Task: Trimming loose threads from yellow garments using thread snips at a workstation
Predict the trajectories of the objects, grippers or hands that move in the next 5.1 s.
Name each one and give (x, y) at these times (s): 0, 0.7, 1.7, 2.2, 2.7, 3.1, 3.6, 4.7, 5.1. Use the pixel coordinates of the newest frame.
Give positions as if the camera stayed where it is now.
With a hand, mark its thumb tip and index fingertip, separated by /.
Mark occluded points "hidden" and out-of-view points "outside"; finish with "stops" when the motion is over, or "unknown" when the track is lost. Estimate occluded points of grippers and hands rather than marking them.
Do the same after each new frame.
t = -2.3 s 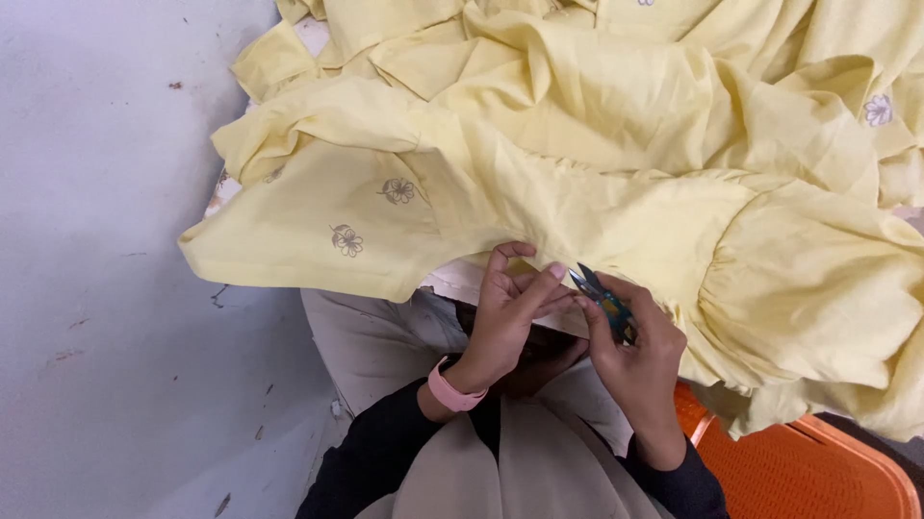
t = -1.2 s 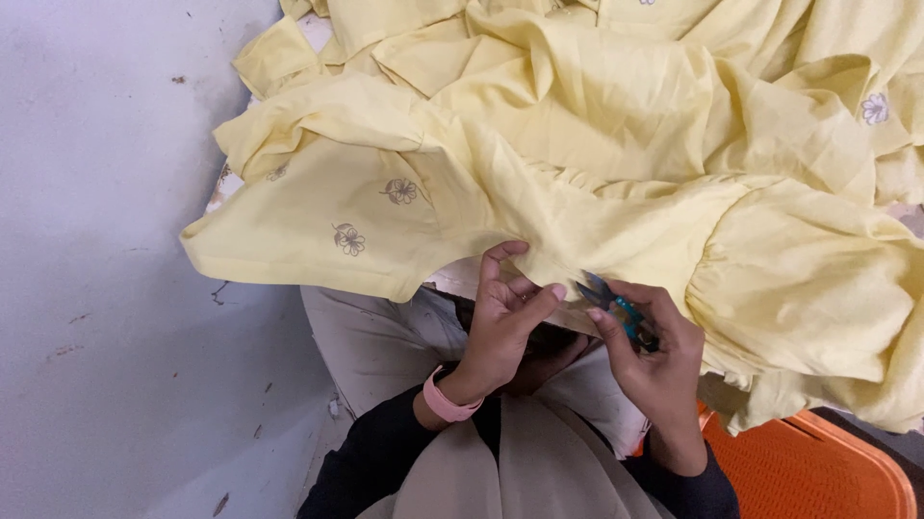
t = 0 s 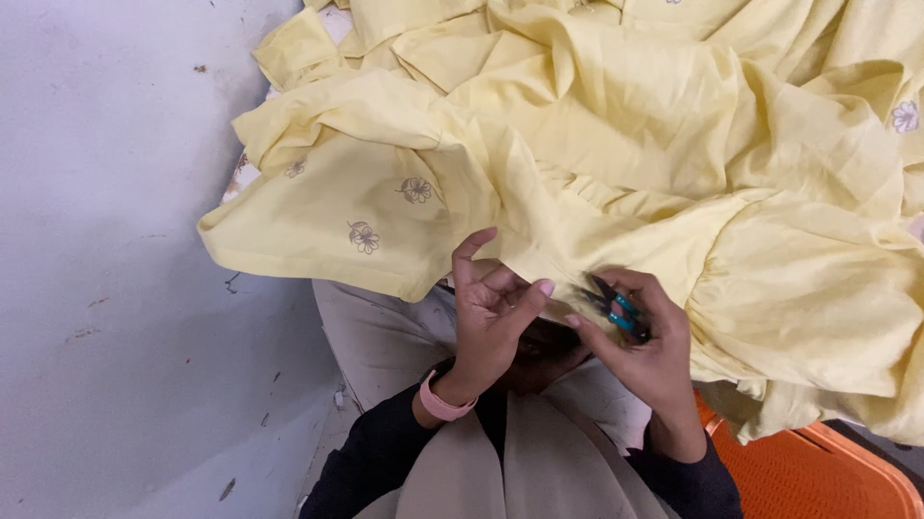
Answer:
teal and black thread snips: (615, 307) (585, 301) (556, 334) (571, 303) (564, 308) (604, 312) (723, 318) (717, 239) (626, 311)
yellow dress with embroidered flowers: (606, 234) (595, 234) (581, 238) (579, 235) (576, 237) (581, 235) (610, 196) (584, 195) (588, 198)
left hand: (543, 287)/(494, 240) (541, 304)/(468, 234) (519, 296)/(455, 228) (527, 296)/(455, 219) (523, 300)/(458, 216) (532, 266)/(431, 170) (531, 156)/(522, 131) (537, 273)/(558, 249) (552, 298)/(563, 235)
right hand: (568, 311)/(597, 272) (557, 293)/(567, 283) (556, 300)/(532, 294) (550, 299)/(580, 289) (541, 308)/(577, 298) (577, 309)/(614, 289) (677, 287)/(730, 270) (677, 233)/(729, 214) (609, 316)/(625, 296)

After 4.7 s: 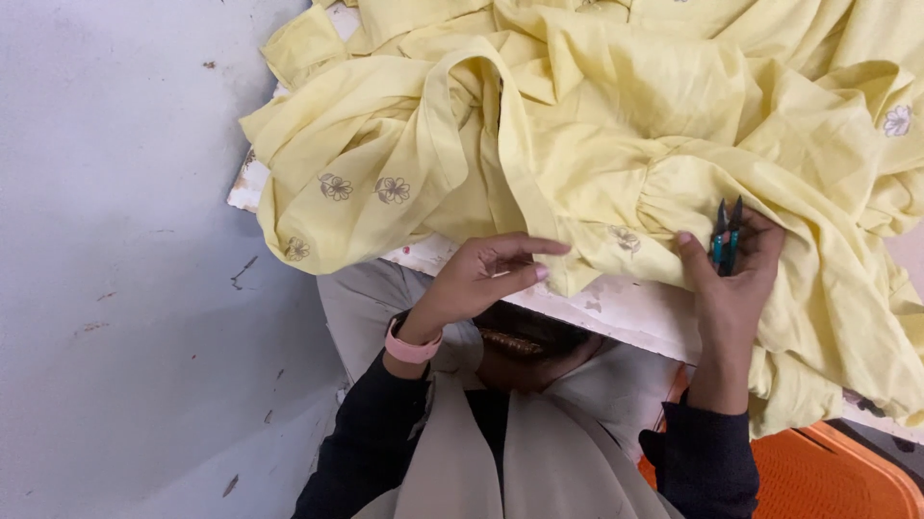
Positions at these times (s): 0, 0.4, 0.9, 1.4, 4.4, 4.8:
teal and black thread snips: (725, 239) (634, 311) (586, 303) (615, 312) hidden (675, 286)
yellow dress with embroidered flowers: (592, 195) (598, 197) (599, 199) (599, 201) (658, 215) (641, 219)
left hand: (546, 272)/(567, 249) (560, 297)/(572, 234) (562, 299)/(573, 241) (556, 294)/(554, 235) (430, 143)/(398, 96) (473, 226)/(456, 165)
right hand: (684, 233)/(737, 215) (616, 316)/(633, 295) (590, 305)/(592, 297) (599, 313)/(609, 293) outside (643, 307)/(676, 246)

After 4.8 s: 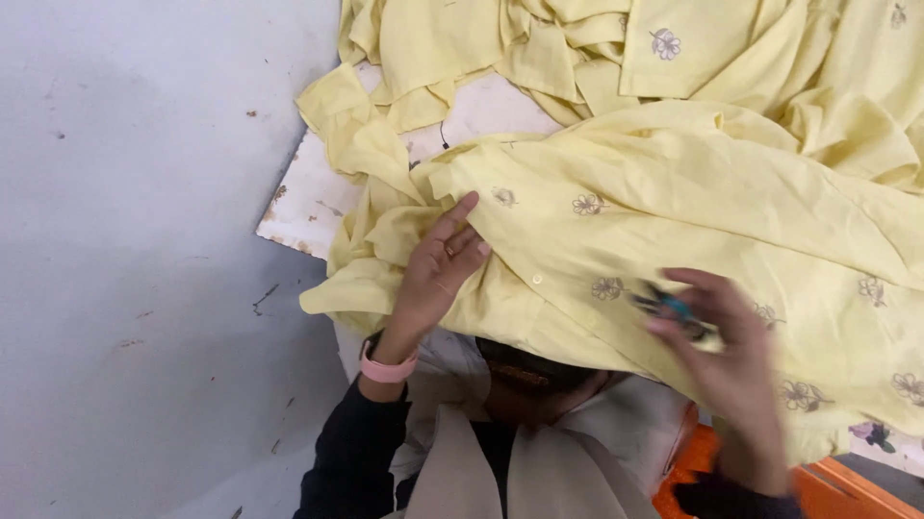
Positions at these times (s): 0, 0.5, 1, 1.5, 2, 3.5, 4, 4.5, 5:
teal and black thread snips: (670, 308) (537, 267) (560, 275) (596, 290) (585, 300) (588, 306) (642, 307) (593, 300) (630, 305)
yellow dress with embroidered flowers: (635, 245) (613, 243) (611, 242) (626, 246) (629, 240) (644, 251) (624, 240) (621, 241) (602, 230)
left hand: (480, 251)/(466, 197) (479, 256)/(474, 211) (496, 267)/(479, 204) (540, 289)/(533, 247) (539, 281)/(530, 243) (551, 298)/(540, 253) (511, 258)/(490, 216) (522, 262)/(496, 213) (472, 231)/(448, 190)
right hand: (640, 328)/(669, 271) (527, 272)/(536, 252) (538, 277)/(550, 254) (577, 295)/(594, 276) (567, 304)/(578, 286) (579, 308)/(588, 294) (617, 311)/(641, 291) (591, 305)/(597, 294) (630, 310)/(639, 296)

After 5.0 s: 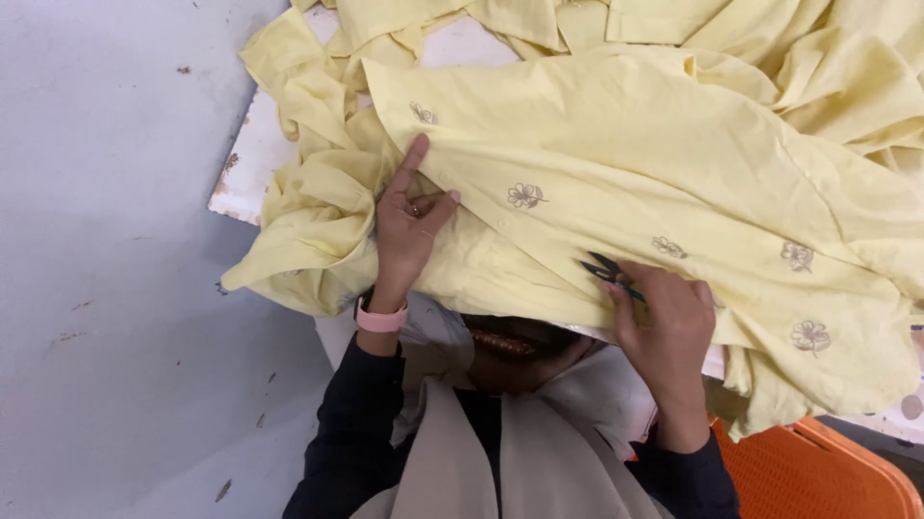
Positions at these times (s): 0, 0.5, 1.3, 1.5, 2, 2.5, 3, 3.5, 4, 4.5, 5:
teal and black thread snips: (612, 277) (589, 279) (645, 285) (601, 271) (614, 273) (664, 284) (702, 331) (677, 331) (686, 335) (679, 308) (626, 352)
yellow dress with embroidered flowers: (585, 195) (582, 197) (588, 194) (586, 200) (590, 200) (595, 201) (599, 202) (607, 203) (609, 202) (612, 203) (619, 205)
left hand: (445, 199)/(418, 154) (449, 199)/(418, 147) (502, 235)/(491, 211) (561, 268)/(561, 260) (554, 249)/(553, 247) (563, 252)/(560, 241) (617, 305)/(598, 291) (624, 293)/(616, 310) (608, 284)/(582, 295) (608, 284)/(620, 265) (604, 284)/(618, 227)
right hand: (613, 282)/(622, 268) (582, 285)/(594, 273) (631, 290)/(650, 269) (598, 283)/(613, 261) (593, 281)/(611, 263) (641, 281)/(655, 263) (663, 321)/(675, 311) (679, 327)/(682, 320) (671, 329)/(690, 321) (651, 297)/(670, 271) (612, 339)/(627, 309)

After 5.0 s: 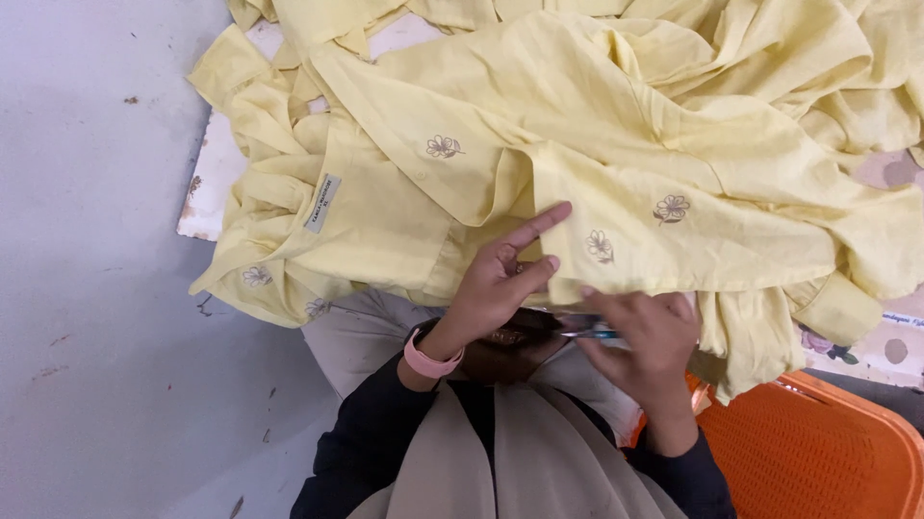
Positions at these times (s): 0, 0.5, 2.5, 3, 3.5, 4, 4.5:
teal and black thread snips: (589, 329) (637, 298) hidden hidden hidden (636, 248) (617, 250)
yellow dress with embroidered flowers: (560, 185) (567, 186) (590, 208) (590, 208) (590, 222) (574, 224) (572, 224)
left hand: (555, 264)/(564, 206) (597, 296)/(595, 272) (430, 202)/(422, 203) (352, 206)/(329, 200) (439, 213)/(405, 236) (436, 215)/(393, 237) (436, 214)/(397, 235)
right hand: (577, 318)/(583, 286) (602, 282)/(613, 277) unknown

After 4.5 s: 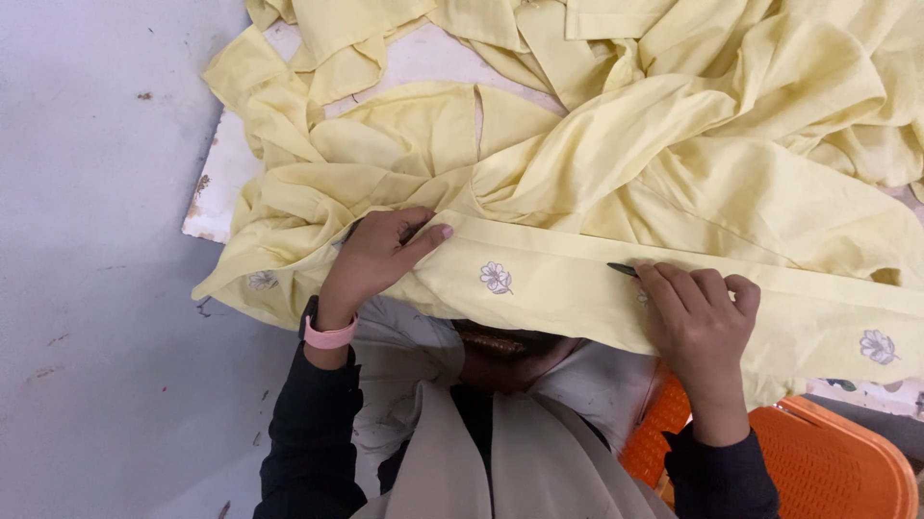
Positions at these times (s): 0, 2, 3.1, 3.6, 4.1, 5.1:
teal and black thread snips: (627, 270) hidden (561, 279) (561, 281) (600, 261) (568, 283)
yellow dress with embroidered flowers: (585, 242) (562, 246) (553, 238) stops
left hand: (447, 226)/(408, 245) (490, 286)/(495, 265) (505, 299)/(507, 280) (506, 302)/(506, 284) (508, 296)/(511, 282) (508, 280)/(517, 280)

